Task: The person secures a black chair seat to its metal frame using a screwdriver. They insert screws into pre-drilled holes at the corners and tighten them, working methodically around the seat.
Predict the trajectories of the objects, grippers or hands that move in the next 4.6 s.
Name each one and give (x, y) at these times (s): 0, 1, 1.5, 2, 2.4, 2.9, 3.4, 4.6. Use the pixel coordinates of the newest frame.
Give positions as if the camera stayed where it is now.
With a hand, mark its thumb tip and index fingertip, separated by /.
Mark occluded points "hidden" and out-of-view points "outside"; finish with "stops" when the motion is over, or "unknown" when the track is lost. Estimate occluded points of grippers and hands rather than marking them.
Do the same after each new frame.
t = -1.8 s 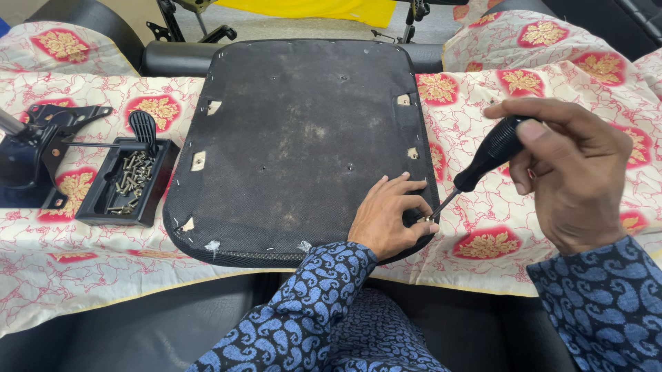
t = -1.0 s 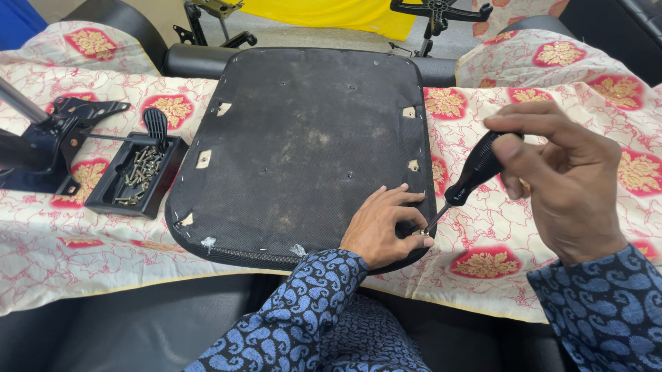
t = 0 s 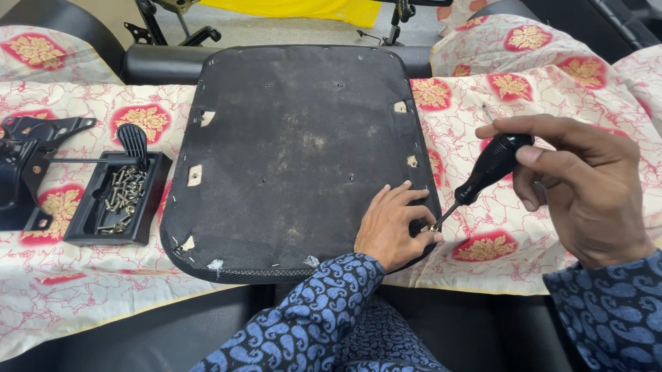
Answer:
black-handled screwdriver: (479, 179) (481, 198) (477, 196) (479, 200) (482, 201) (481, 201) (481, 202) (490, 198)
right hand: (514, 151)/(501, 127) (508, 179)/(512, 152) (516, 175)/(515, 145) (526, 170)/(515, 142) (534, 175)/(520, 146) (528, 169)/(519, 148) (526, 170)/(520, 155) (549, 168)/(538, 144)

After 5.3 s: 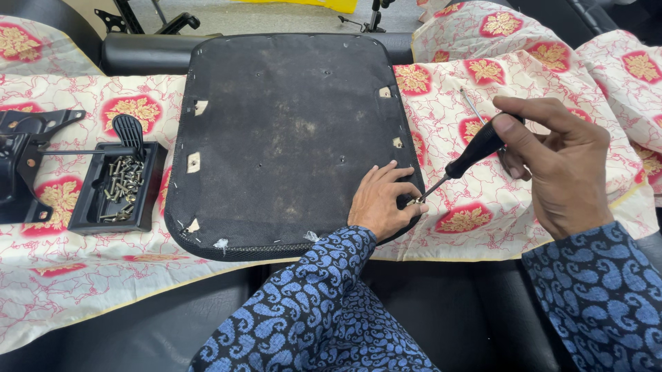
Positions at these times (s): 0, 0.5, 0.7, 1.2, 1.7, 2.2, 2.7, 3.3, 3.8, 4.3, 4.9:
black-handled screwdriver: (467, 158) (464, 155) (464, 159) (464, 158) (467, 155) (464, 155) (465, 156) (468, 157) (468, 153) (462, 146) (433, 158)
right hand: (505, 127)/(501, 108) (513, 129)/(502, 108) (505, 122)/(499, 111) (499, 123)/(498, 105) (501, 121)/(501, 104) (499, 119)/(496, 102) (502, 123)/(501, 103) (516, 127)/(510, 111) (512, 127)/(515, 98) (496, 156)/(492, 159) (426, 186)/(429, 186)

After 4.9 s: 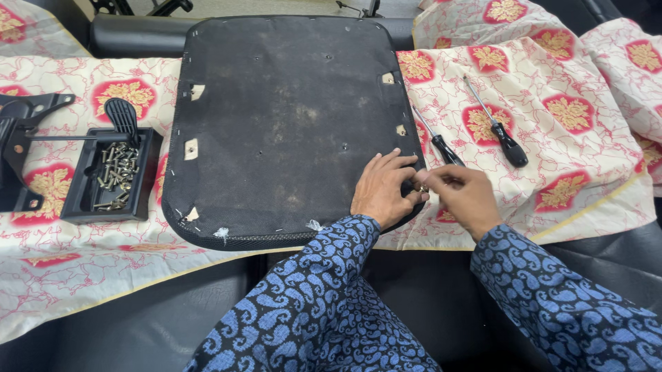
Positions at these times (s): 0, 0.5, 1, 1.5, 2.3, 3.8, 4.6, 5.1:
right hand: (431, 176)/(434, 176) (417, 194)/(419, 182) (425, 195)/(414, 184) (421, 194)/(419, 181) (420, 195)/(419, 185) (424, 191)/(428, 183) (426, 197)/(426, 186) (421, 194)/(428, 187)

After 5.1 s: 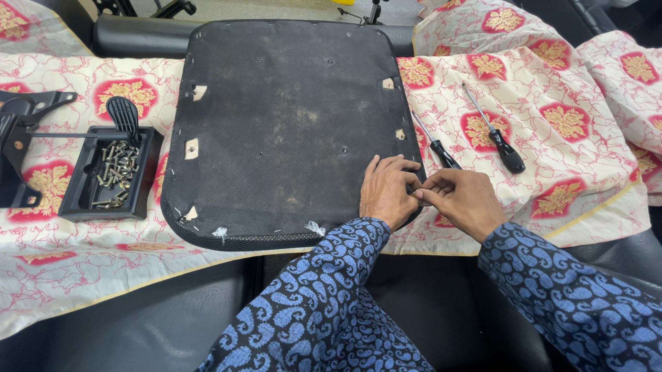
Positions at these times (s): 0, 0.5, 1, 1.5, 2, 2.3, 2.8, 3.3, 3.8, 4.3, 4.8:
small brass screw: hidden hidden hidden hidden (425, 190) (420, 175) hidden hidden hidden hidden hidden
left hand: (423, 195)/(419, 195) (425, 198)/(421, 193) (417, 193)/(418, 194) (424, 196)/(419, 193) (432, 201)/(423, 195) (426, 179)/(415, 175) (157, 130)/(138, 136) (189, 128)/(169, 122) (287, 146)/(268, 120) (284, 149)/(265, 122) (287, 144)/(270, 119)
right hand: (421, 195)/(428, 189) (425, 198)/(424, 188) (423, 192)/(425, 185) (425, 196)/(426, 188) (434, 187)/(432, 176) (434, 193)/(435, 183) (419, 183)/(419, 175) (400, 186)/(399, 177) (384, 159)/(386, 150) (377, 156)/(381, 139) (381, 159)/(386, 142)

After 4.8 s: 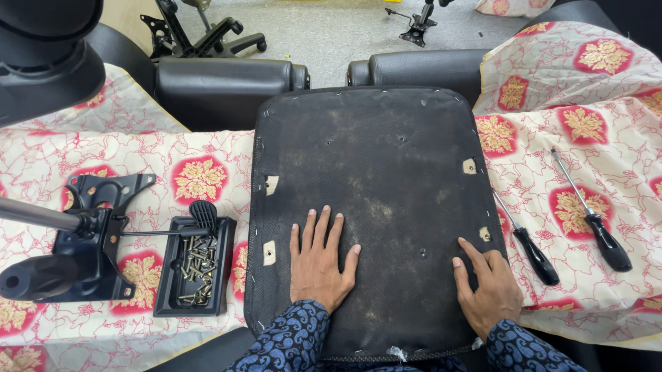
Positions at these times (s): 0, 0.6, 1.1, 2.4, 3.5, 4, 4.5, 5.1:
left hand: (356, 248)/(338, 216) (358, 246)/(342, 211) (354, 237)/(326, 206) (332, 262)/(269, 220) (197, 259)/(186, 255) (225, 211)/(217, 205) (281, 201)/(262, 176) (257, 192)/(252, 187)
right hand: (457, 263)/(462, 241) (458, 267)/(463, 246) (462, 272)/(467, 249) (445, 254)/(490, 220) (336, 278)/(333, 242) (341, 259)/(340, 237) (281, 191)/(281, 186) (275, 187)/(270, 184)

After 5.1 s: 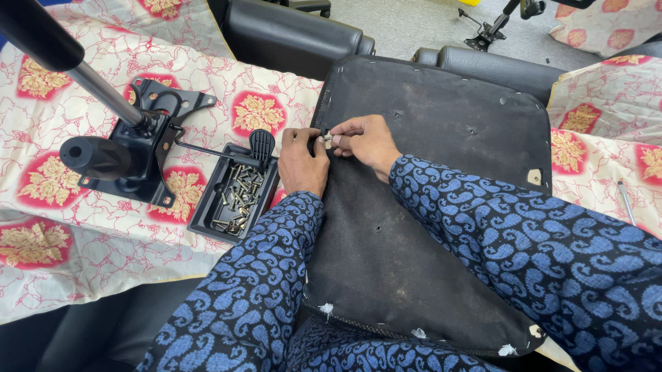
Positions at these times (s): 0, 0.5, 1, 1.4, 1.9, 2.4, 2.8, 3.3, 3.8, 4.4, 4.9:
black-handled screwdriver: (570, 256) (570, 256) (570, 256) (570, 256) (570, 256) (566, 251) (604, 216) (458, 182) (448, 176) (447, 175) (446, 168)
left hand: (320, 139)/(316, 133) (321, 138)/(319, 134) (326, 142)/(316, 134) (327, 142)/(317, 133) (324, 143)/(315, 133) (328, 143)/(317, 133) (326, 143)/(315, 134) (335, 139)/(319, 132) (329, 136)/(320, 132) stops
right hand: (337, 138)/(332, 135) (329, 134)/(326, 132) (328, 132)/(325, 128) (329, 134)/(330, 127) (494, 178)/(499, 167) (559, 268)/(579, 259) (587, 228)/(604, 231) (463, 185)/(480, 177) (450, 176)/(477, 164) (448, 173)/(478, 158) (448, 163)/(490, 145)

